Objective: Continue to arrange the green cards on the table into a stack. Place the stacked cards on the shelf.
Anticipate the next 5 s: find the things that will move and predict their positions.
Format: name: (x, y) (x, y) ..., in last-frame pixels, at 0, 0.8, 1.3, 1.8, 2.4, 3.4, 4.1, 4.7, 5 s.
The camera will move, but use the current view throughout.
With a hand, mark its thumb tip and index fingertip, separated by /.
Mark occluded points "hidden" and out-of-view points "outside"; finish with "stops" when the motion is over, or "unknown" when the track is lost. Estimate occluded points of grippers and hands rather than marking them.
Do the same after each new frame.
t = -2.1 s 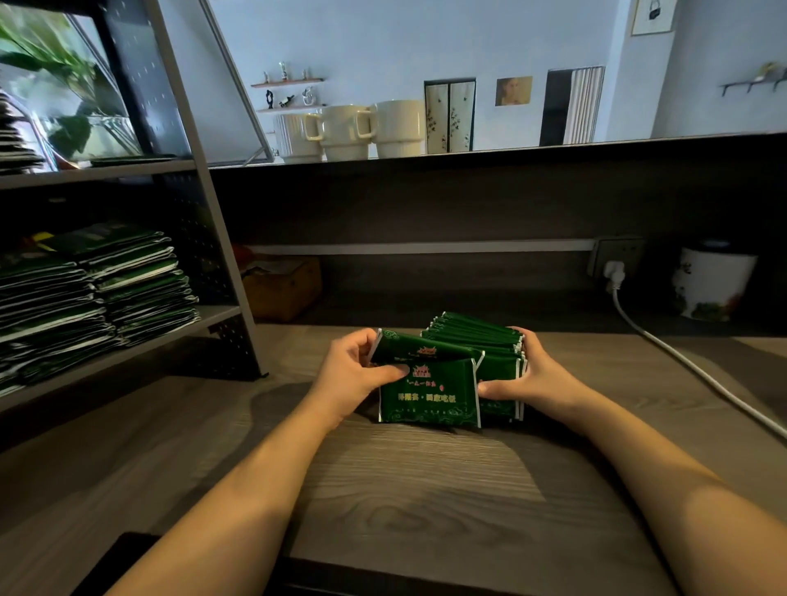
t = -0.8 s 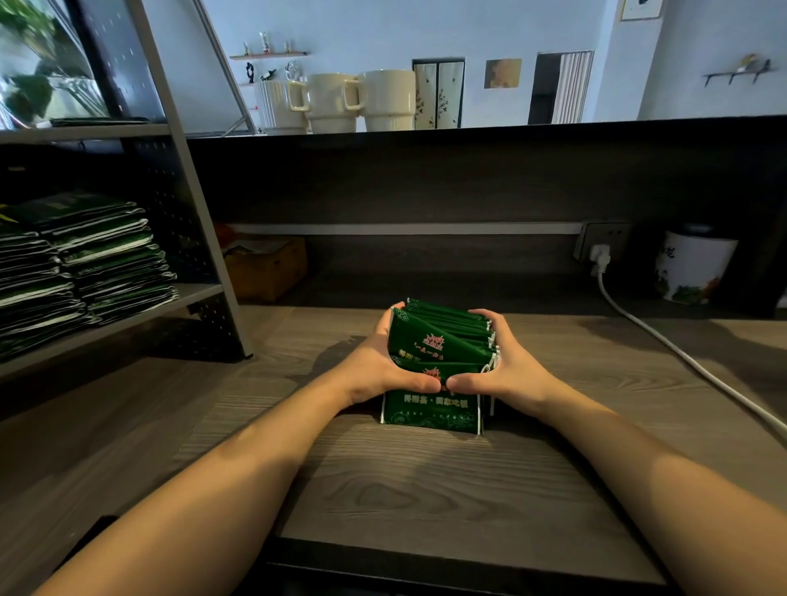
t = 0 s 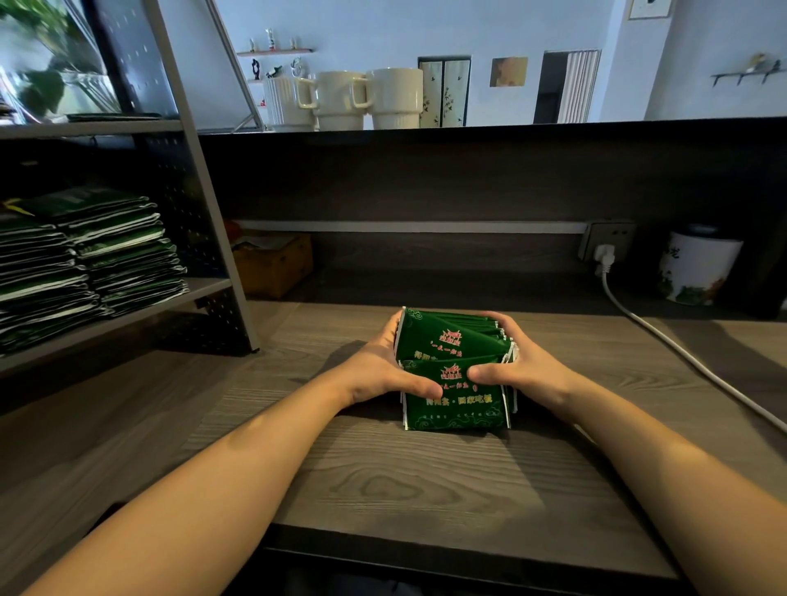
stack of green cards: (456, 374) (460, 380) (465, 373) (464, 374) (466, 374) (464, 376) (450, 323) (441, 135) outside
single green card: (453, 339) (450, 323) (525, 296) (532, 289) hidden hidden hidden hidden hidden
left hand: (437, 402)/(416, 317) (442, 393)/(418, 310) (441, 397)/(427, 316) (436, 397)/(429, 319) (442, 399)/(430, 317) (446, 395)/(425, 301) (432, 330)/(413, 279) (424, 94)/(385, 137) outside
right hand: (472, 380)/(470, 312) (481, 324)/(487, 324) (541, 298)/(539, 303) (556, 299)/(562, 283) (511, 304)/(481, 320) (492, 410)/(476, 314) (471, 328)/(470, 257) (464, 72)/(450, 131) outside

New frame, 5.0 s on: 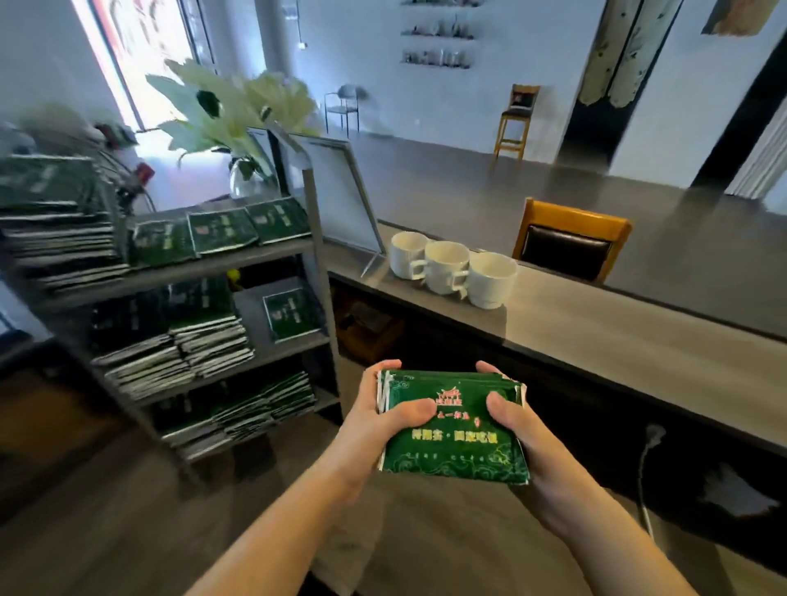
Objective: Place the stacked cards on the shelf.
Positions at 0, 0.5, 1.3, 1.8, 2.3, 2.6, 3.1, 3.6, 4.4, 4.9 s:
stack of green cards: (453, 425) (293, 352) (146, 167) (136, 171) (137, 170) (135, 176) (143, 186) (135, 180) (141, 215) (141, 217)
small bunch of green cards: hidden hidden hidden hidden hidden hidden hidden hidden (145, 143) (175, 145)
left hand: (430, 418)/(405, 365) (255, 355)/(248, 318) (99, 136)/(119, 189) (106, 143)/(137, 170) (105, 169)/(120, 188) (114, 218)/(116, 234) outside (88, 125)/(88, 142) (88, 122)/(101, 127) (103, 154)/(110, 148)
right hand: (481, 426)/(468, 365) (324, 338)/(333, 306) (153, 111)/(150, 150) (125, 115)/(133, 160) (125, 114)/(116, 152) (122, 119)/(118, 154) (123, 108)/(113, 147) (114, 110)/(146, 155) (105, 115)/(139, 157) (152, 117)/(155, 144)

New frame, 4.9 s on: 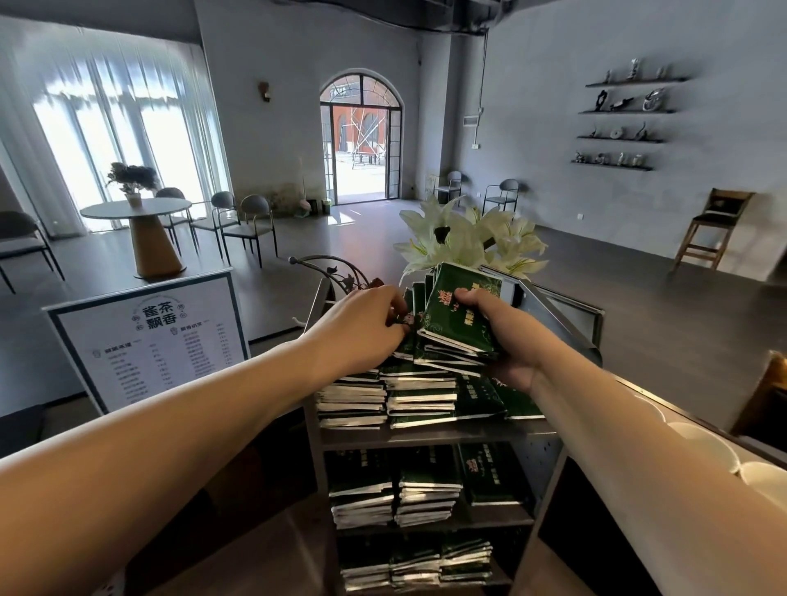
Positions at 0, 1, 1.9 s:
small bunch of green cards: (460, 317) (491, 351) (471, 362)
left hand: (406, 322)/(408, 313) (427, 343)/(425, 334) (429, 343)/(424, 330)
right hand: (454, 296)/(439, 309) (487, 335)/(483, 345) (463, 335)/(491, 320)

